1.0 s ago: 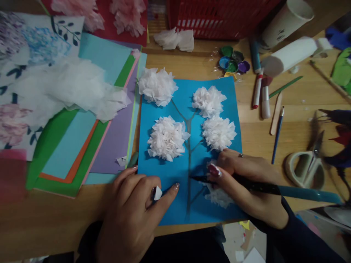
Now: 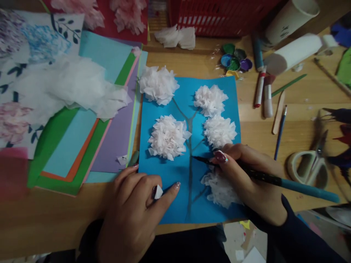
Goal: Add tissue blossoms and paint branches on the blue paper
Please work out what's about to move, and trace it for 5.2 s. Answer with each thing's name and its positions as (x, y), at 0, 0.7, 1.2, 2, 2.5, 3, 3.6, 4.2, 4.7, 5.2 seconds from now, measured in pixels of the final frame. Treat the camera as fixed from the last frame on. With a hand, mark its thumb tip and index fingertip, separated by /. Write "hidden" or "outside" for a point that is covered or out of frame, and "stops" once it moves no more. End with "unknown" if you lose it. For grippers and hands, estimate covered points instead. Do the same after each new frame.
black and teal brush pen: (264, 178) (266, 206) (265, 216) (264, 231) (258, 240) (264, 231) (265, 247) (265, 262) (231, 251) (232, 252)
left hand: (159, 187)/(179, 186) (159, 189)/(177, 190) (168, 189)/(175, 192) (165, 188)/(176, 191) (159, 190)/(179, 189) (161, 191)/(181, 190) (162, 192)/(181, 191) (162, 191)/(180, 190) (160, 193)/(180, 190) (159, 193)/(180, 191)
right hand: (216, 159)/(220, 172) (214, 183)/(233, 199) unknown

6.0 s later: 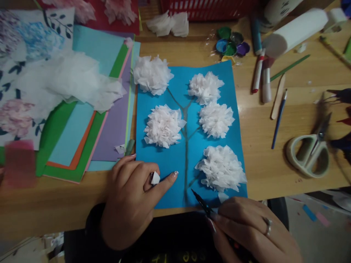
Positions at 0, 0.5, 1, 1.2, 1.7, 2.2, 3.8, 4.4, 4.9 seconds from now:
black and teal brush pen: (228, 235) (229, 233) (238, 224) (233, 224) (224, 227) (226, 224) (235, 235) (243, 233) (263, 227)
right hand: (220, 216)/(216, 228) (216, 209)/(214, 221) (217, 202)/(217, 213) (217, 201)/(217, 211) (212, 201)/(213, 215) (214, 199)/(214, 215) (219, 212)/(212, 221) (211, 201)/(208, 215) (223, 195)/(225, 221)

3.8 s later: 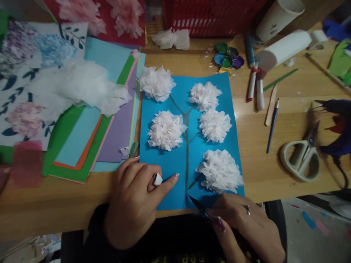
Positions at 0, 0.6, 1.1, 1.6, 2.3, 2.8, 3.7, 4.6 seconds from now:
black and teal brush pen: (233, 232) (241, 231) (258, 224) (257, 227) (260, 232) (278, 205) (241, 171) (240, 172)
right hand: (218, 212)/(212, 220) (211, 202)/(208, 215) (222, 194)/(224, 220) (213, 196)/(219, 224) (216, 202)/(221, 227) (234, 181)/(243, 184) (210, 155)/(213, 156) (212, 152)/(213, 152)

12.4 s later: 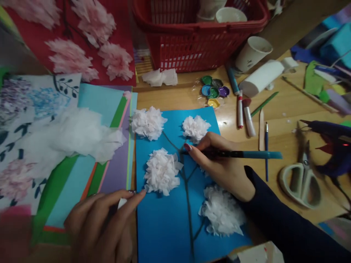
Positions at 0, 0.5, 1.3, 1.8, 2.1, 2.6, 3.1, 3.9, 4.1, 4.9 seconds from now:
black and teal brush pen: (231, 154) (238, 153) (235, 174) (240, 180) (240, 182) (279, 225) (249, 218) outside outside outside
small white pen cap: (122, 204) (123, 205) (111, 220) (107, 226) (106, 227) (116, 230) hidden hidden hidden hidden
left hand: (121, 212)/(141, 193) (121, 213)/(144, 203) (127, 217)/(141, 208) (120, 232)/(127, 245) (118, 233)/(123, 247) (123, 227)/(130, 225) (115, 243)/(119, 250) outside outside outside
right hand: (190, 149)/(202, 159) (196, 149)/(208, 164) (209, 158)/(222, 175) (214, 165)/(227, 185) (215, 167)/(227, 186) (239, 191)/(248, 219) (219, 196)/(235, 221) (254, 254)/outside outside outside

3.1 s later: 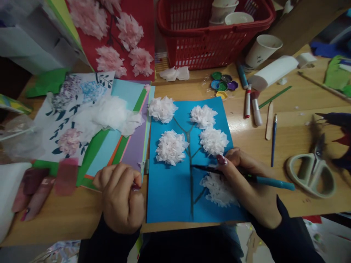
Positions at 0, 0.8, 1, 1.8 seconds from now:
black and teal brush pen: (243, 176) (266, 228) (263, 261) (262, 253)
left hand: (134, 187)/(138, 192) (132, 197)/(134, 200) (130, 206)/(130, 208) (131, 207)/(131, 209)
right hand: (219, 161)/(232, 181) (244, 198)/(239, 221) (237, 218)/(230, 243) (242, 219)/(235, 244)

